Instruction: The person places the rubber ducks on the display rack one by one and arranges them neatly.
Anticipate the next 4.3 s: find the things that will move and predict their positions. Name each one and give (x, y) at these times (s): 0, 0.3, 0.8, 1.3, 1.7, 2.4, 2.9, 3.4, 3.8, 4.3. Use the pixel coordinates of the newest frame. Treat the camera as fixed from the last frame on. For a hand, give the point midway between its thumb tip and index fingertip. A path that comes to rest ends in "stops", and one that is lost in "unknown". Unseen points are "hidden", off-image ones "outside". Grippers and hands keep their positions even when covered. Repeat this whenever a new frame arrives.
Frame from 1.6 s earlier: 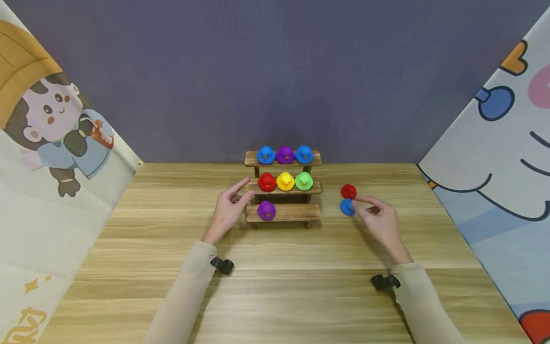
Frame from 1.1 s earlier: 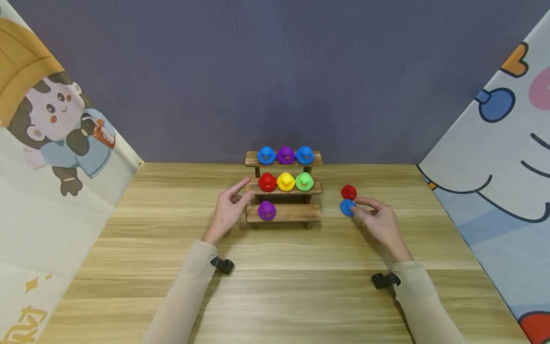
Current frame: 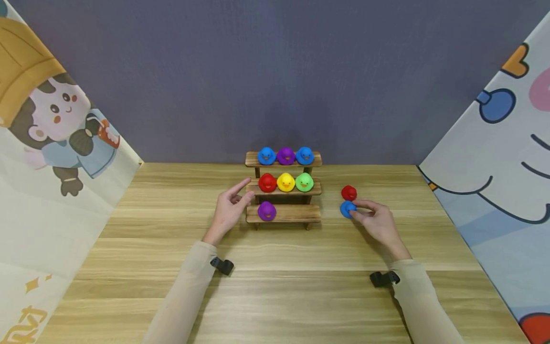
blue rubber duck: (348, 209) (348, 208) (346, 208) (343, 209) (340, 208) (333, 209) (328, 209) (322, 209) (318, 209) (313, 209)
right hand: (355, 207) (355, 207) (353, 207) (350, 207) (347, 206) (340, 207) (336, 207) (330, 207) (326, 207) (319, 207)

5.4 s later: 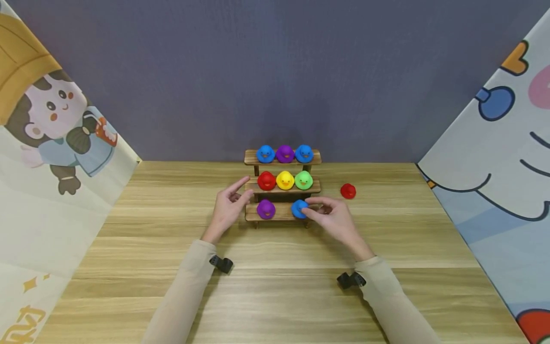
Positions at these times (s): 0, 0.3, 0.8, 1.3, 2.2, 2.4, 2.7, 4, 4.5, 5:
blue rubber duck: (300, 209) (296, 209) (291, 209) (287, 210) stops
right hand: (306, 207) (302, 208) (295, 208) (290, 209) (290, 210) (293, 208) (300, 207) (331, 197) (341, 190) (356, 187)

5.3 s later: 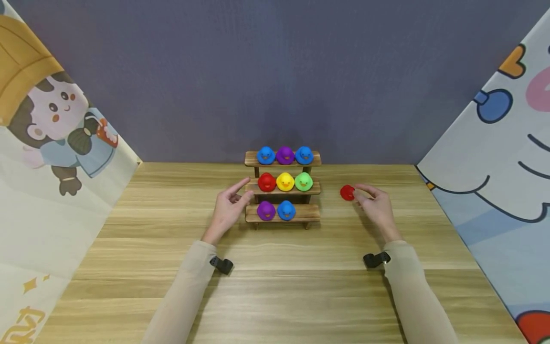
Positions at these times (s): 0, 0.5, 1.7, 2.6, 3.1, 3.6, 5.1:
red rubber duck: (348, 193) (348, 193) (348, 192) (338, 194) (333, 198) (326, 202) (305, 210)
right hand: (358, 189) (356, 190) (355, 191) (346, 194) (341, 197) (335, 202) (311, 210)

